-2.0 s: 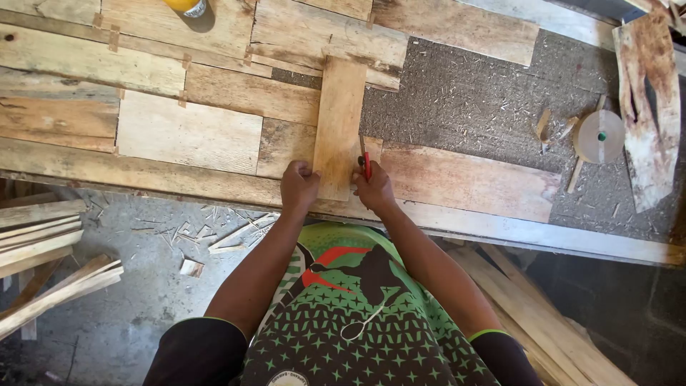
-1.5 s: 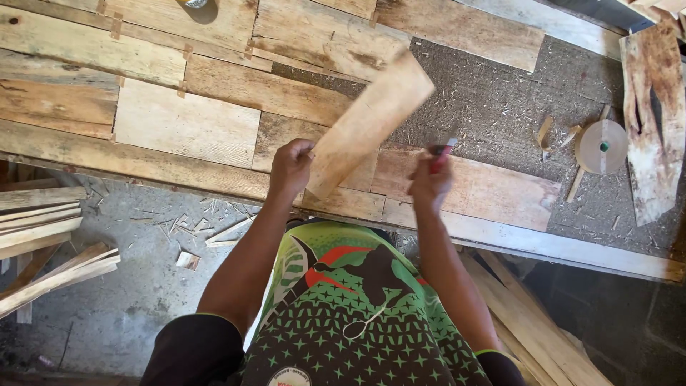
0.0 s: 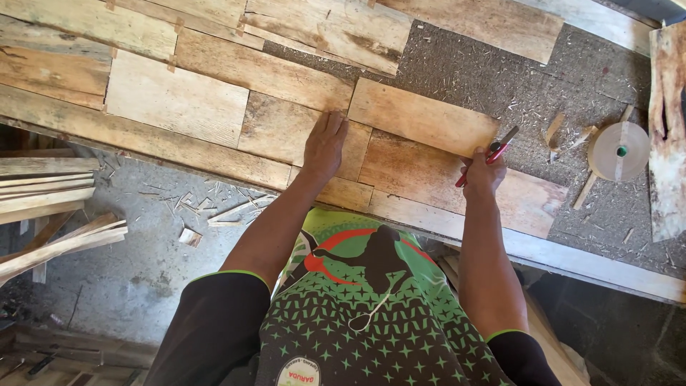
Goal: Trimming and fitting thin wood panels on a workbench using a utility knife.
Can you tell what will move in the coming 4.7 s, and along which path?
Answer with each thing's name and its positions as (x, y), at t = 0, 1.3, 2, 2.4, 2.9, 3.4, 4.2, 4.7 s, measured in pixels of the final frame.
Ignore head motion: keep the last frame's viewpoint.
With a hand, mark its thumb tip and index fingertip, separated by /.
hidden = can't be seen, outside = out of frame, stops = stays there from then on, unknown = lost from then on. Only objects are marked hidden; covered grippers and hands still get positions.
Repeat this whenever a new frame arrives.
light rectangular wood veneer panel: (422, 119) (420, 116) (414, 117) (414, 117) (414, 117) (415, 118) (402, 114) (386, 113)
red utility knife: (491, 154) (489, 150) (491, 140) (490, 138) (491, 137) (490, 140) (473, 103) (363, 88)
left hand: (335, 139)/(343, 117) (332, 140)/(345, 116) (334, 143)/(346, 118) (334, 143)/(348, 118) (337, 143)/(349, 119) (344, 138)/(351, 122) (372, 126)/(346, 109) (362, 118)/(348, 102)
right hand: (479, 147)/(483, 148) (476, 144)/(481, 144) (475, 146)/(483, 150) (474, 145)/(480, 149) (476, 144)/(482, 149) (475, 146)/(483, 148) (464, 110)/(469, 104) (367, 97)/(361, 85)

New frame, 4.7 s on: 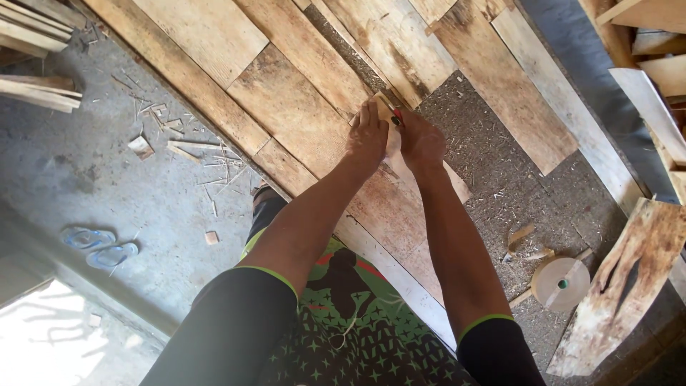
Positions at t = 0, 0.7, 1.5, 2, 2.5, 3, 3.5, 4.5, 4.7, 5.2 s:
light rectangular wood veneer panel: (403, 150) (404, 153) (405, 150) (404, 149) (409, 150) (415, 150) (477, 155) (438, 183) stops
red utility knife: (399, 117) (398, 113) (400, 113) (399, 113) (394, 111) (415, 108) (540, 122) (479, 163) stops
left hand: (380, 140)/(377, 118) (378, 140)/(377, 113) (376, 136)/(379, 113) (377, 140)/(378, 114) (381, 148)/(380, 111) (393, 141)/(366, 124) (462, 144)/(459, 136) (388, 239)/(417, 209) stops
right hand: (398, 127)/(399, 114) (399, 123)/(403, 111) (401, 123)/(406, 113) (400, 123)/(406, 112) (404, 126)/(406, 115) (425, 122)/(426, 117) (533, 140)/(553, 113) (475, 178)/(486, 159) stops

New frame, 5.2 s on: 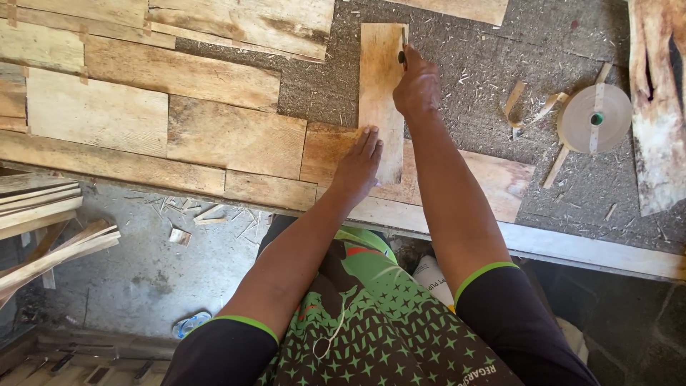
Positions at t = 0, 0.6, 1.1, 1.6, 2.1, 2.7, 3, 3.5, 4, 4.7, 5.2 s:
red utility knife: (404, 58) (402, 65) (402, 75) (401, 83) (401, 90) (400, 99) (401, 103) (398, 111) (399, 120) (399, 133) (399, 139)
right hand: (410, 75)/(408, 45) (410, 85)/(408, 57) (408, 97)/(411, 66) (409, 104)/(405, 79) (406, 109)/(407, 83) (407, 123)/(408, 94) (404, 123)/(404, 98) (403, 132)/(405, 105) (400, 138)/(402, 114) (401, 151)/(405, 126) (401, 157)/(404, 132)

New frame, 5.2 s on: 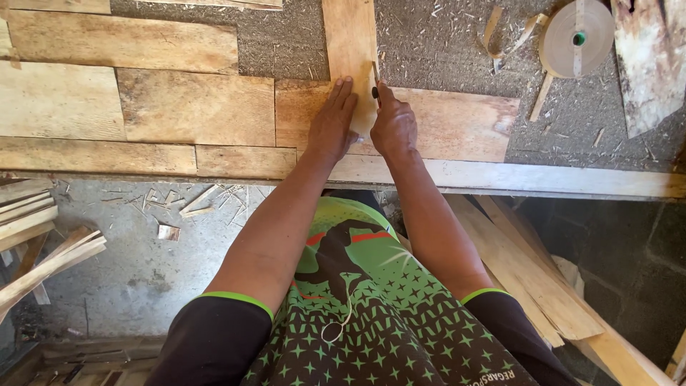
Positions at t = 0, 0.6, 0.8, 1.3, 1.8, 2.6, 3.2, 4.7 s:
red utility knife: (376, 92) (380, 105) (381, 111) (382, 121) (382, 129) (381, 142) (380, 148) (381, 155)
left hand: (355, 139)/(354, 95) (361, 138)/(345, 70) (361, 136)/(347, 71) (358, 133)/(346, 70) (357, 134)/(345, 70) (356, 132)/(344, 70) (356, 129)/(345, 69) (358, 130)/(345, 61)
right hand: (381, 111)/(381, 83) (384, 125)/(384, 98) (385, 128)/(383, 106) (389, 140)/(389, 113) (387, 147)/(386, 121) (385, 161)/(385, 134) (384, 169)/(385, 142) (388, 180)/(386, 149)

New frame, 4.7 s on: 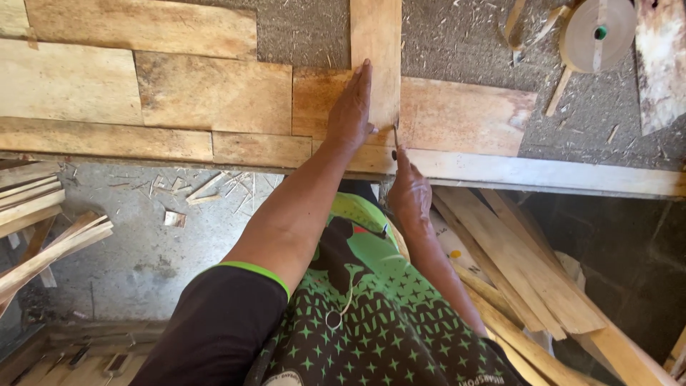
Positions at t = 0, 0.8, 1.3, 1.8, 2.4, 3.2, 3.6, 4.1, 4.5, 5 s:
red utility knife: (397, 153) (400, 166) (404, 6) outside outside (396, 22) (396, 58) (394, 93) (392, 113) (392, 138)
left hand: (373, 129)/(365, 60) (371, 125)/(373, 67) (368, 124)/(374, 79) (369, 125)/(374, 77) (369, 125)/(374, 75) (370, 125)/(375, 79) (369, 126)/(376, 80) (369, 127)/(374, 83) stops
right hand: (403, 178)/(402, 148) (402, 181)/(404, 158) (402, 21)/outside outside outside (399, 41)/(399, 20) (399, 79)/(398, 54) (396, 112)/(396, 88) (395, 131)/(398, 109) (393, 156)/(395, 133)

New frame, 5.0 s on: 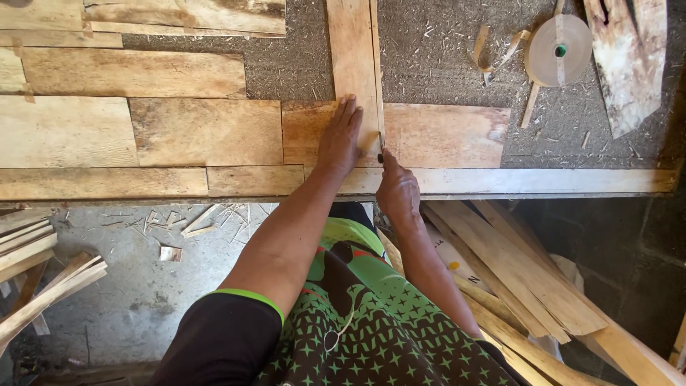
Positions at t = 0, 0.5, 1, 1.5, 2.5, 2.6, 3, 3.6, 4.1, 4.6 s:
light rectangular wood veneer panel: (354, 68) (355, 65) (357, 64) (355, 65) (348, 64) (344, 66) (342, 68) (308, 77) stops
red utility knife: (383, 158) (388, 180) (396, 130) (451, 142) (468, 125) stops
thin wood veneer strip: (378, 68) (378, 68) (384, 61) (495, 52) (566, 102) stops
left hand: (359, 152)/(359, 107) (359, 150)/(360, 104) (346, 127)/(357, 92) (337, 132)/(357, 93) (274, 148)/(274, 135) (268, 149)/(267, 137) (260, 139)/(254, 124) (228, 136)/(224, 107) (234, 135)/(228, 106) (233, 135)/(235, 105)
right hand: (385, 174)/(385, 153) (392, 196)/(390, 179) (384, 142)/(398, 134) (440, 135)/(442, 137) (344, 114)/(374, 72) (321, 115)/(359, 67) (331, 109)/(358, 72) (342, 111)/(325, 53) (336, 104)/(310, 54) (339, 105)/(311, 51)

